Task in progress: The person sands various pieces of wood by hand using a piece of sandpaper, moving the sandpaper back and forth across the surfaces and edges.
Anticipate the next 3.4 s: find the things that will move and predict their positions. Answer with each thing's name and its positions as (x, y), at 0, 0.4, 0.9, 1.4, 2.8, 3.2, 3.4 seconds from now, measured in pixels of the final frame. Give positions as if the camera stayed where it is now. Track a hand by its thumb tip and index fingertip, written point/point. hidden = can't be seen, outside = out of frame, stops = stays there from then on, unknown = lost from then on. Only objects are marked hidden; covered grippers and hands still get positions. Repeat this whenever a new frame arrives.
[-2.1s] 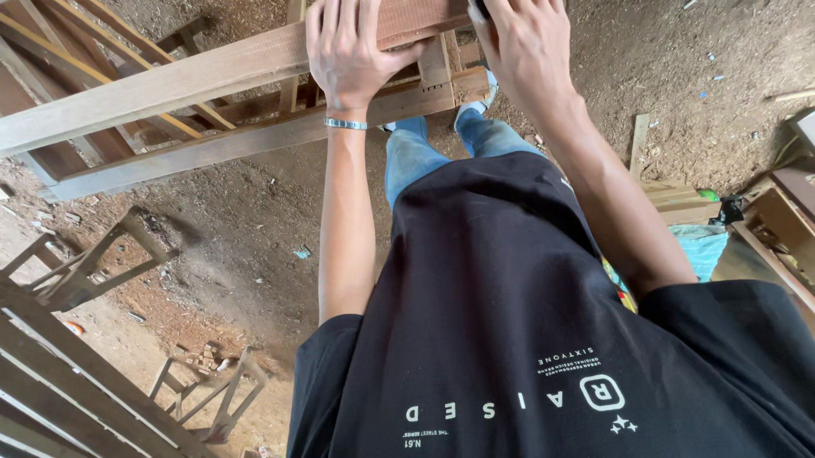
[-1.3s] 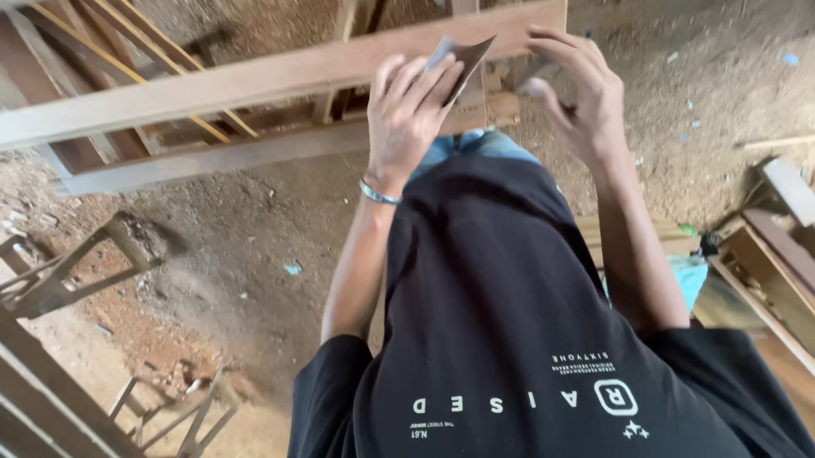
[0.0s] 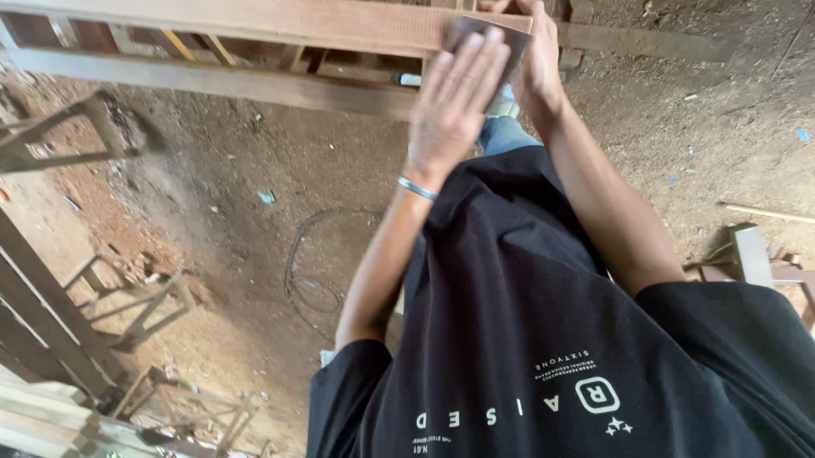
sandpaper sheet: (486, 57) (497, 44) (475, 53) (457, 33) (530, 39) (527, 23) (475, 14)
reddish-brown wooden plank: (261, 15) (321, 27) (323, 18) (340, 15) (339, 13) (368, 7) (356, 5)
left hand: (466, 77)/(500, 40) (487, 78)/(505, 40) (468, 80)/(486, 41) (464, 70)/(475, 22) (508, 73)/(535, 26) (511, 58)/(525, 9) (498, 36)/outside
right hand: (534, 1)/(503, 14) outside outside outside outside outside outside

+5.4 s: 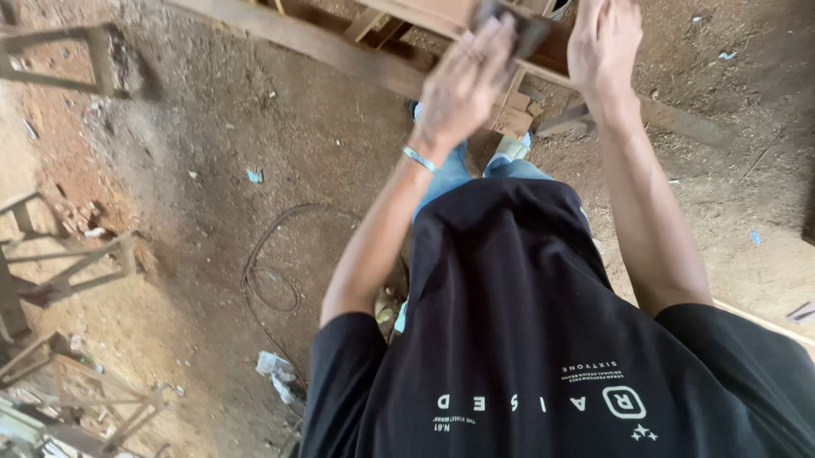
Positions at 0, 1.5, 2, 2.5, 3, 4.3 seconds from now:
sandpaper sheet: (509, 31) outside (169, 48) (196, 53) (240, 37) (441, 85)
reddish-brown wooden plank: hidden (421, 9) outside outside outside outside
left hand: (502, 63)/(506, 28) (190, 1)/outside (175, 71)/(170, 54) (200, 78)/(201, 62) (241, 64)/(245, 51) (348, 63)/(341, 32)

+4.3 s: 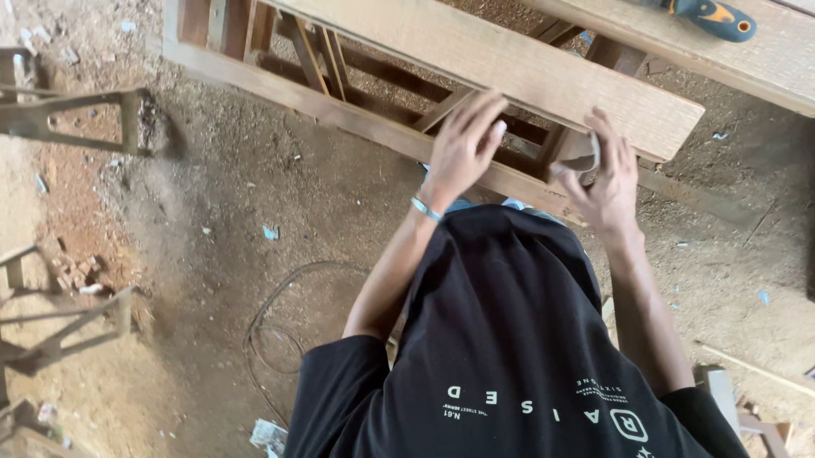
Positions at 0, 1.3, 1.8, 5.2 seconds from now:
sandpaper sheet: (591, 155) (606, 85) (643, 66) (660, 67)
reddish-brown wooden plank: (439, 45) (465, 34) (499, 35) outside
pale weathered wooden plank: (675, 38) (675, 38) (675, 38) outside
left hand: (503, 128)/(504, 102) (458, 82)/outside (464, 74)/outside outside
right hand: (556, 162)/(592, 116) (599, 80)/(612, 58) (646, 68)/(652, 51) (660, 49)/(656, 55)

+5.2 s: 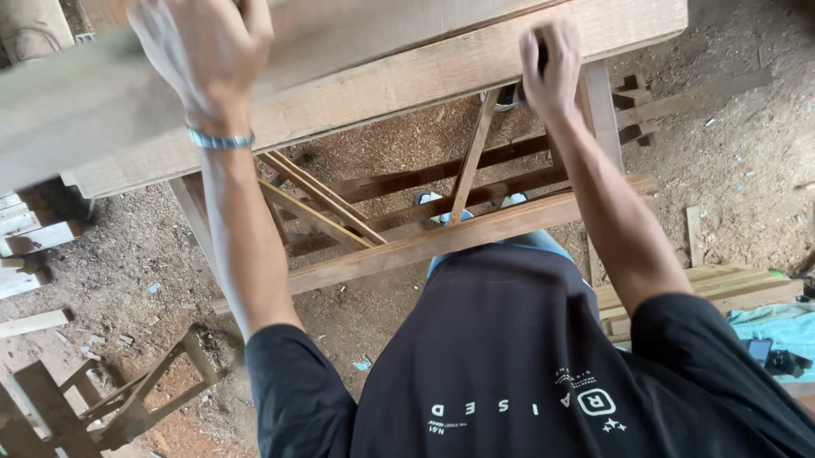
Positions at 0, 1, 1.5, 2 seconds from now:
sandpaper sheet: (542, 53) (590, 172) (618, 186) (647, 200)
reddish-brown wooden plank: (382, 89) (465, 80) stops
pale weathered wooden plank: (267, 51) (428, 174) (439, 182) (456, 200)
left hand: outside/(226, 2) (372, 180)/(366, 189) (448, 214)/(409, 196) (465, 247)/(420, 201)
right hand: (530, 42)/(531, 47) (538, 191)/(551, 141) (577, 189)/(593, 157) (573, 224)/(581, 165)

